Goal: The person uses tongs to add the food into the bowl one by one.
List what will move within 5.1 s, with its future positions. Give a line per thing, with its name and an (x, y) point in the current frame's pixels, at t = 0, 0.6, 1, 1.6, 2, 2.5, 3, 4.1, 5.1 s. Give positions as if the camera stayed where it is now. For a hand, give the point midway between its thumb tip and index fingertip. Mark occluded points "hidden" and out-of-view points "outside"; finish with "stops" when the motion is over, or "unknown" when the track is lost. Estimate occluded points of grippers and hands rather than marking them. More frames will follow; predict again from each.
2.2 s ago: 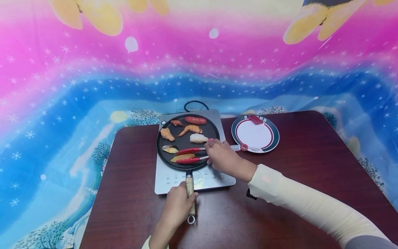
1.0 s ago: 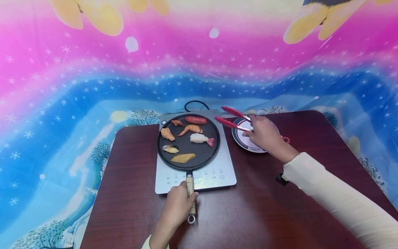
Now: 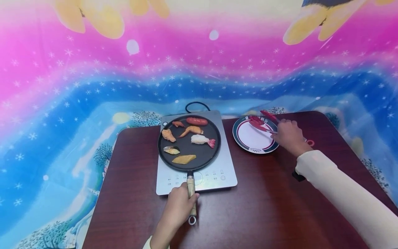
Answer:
red-tipped metal tongs: (275, 128) (273, 129) (271, 131) (271, 132) (271, 132) (271, 133) (272, 132) (267, 130) (244, 137)
dark red meat slice: (256, 120) (256, 120) (256, 120) (256, 123) (256, 123) (256, 123) (256, 123) (249, 121) (221, 130)
right hand: (279, 132) (278, 134) (277, 136) (277, 137) (277, 138) (276, 138) (277, 137) (271, 135) (249, 142)

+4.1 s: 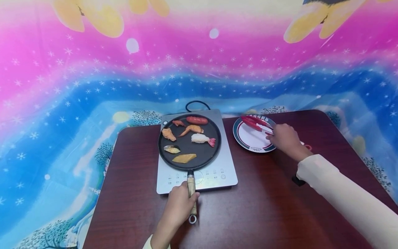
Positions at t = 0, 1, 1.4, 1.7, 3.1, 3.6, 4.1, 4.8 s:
red-tipped metal tongs: (267, 129) (244, 136) (238, 143) (232, 148) (226, 152) (226, 152) (226, 152) (238, 139)
dark red meat slice: (249, 120) (222, 129) (215, 137) (210, 144) (204, 149) stops
right hand: (271, 134) (249, 142) (243, 149) (238, 154) (231, 156) (231, 157) (231, 157) (242, 145)

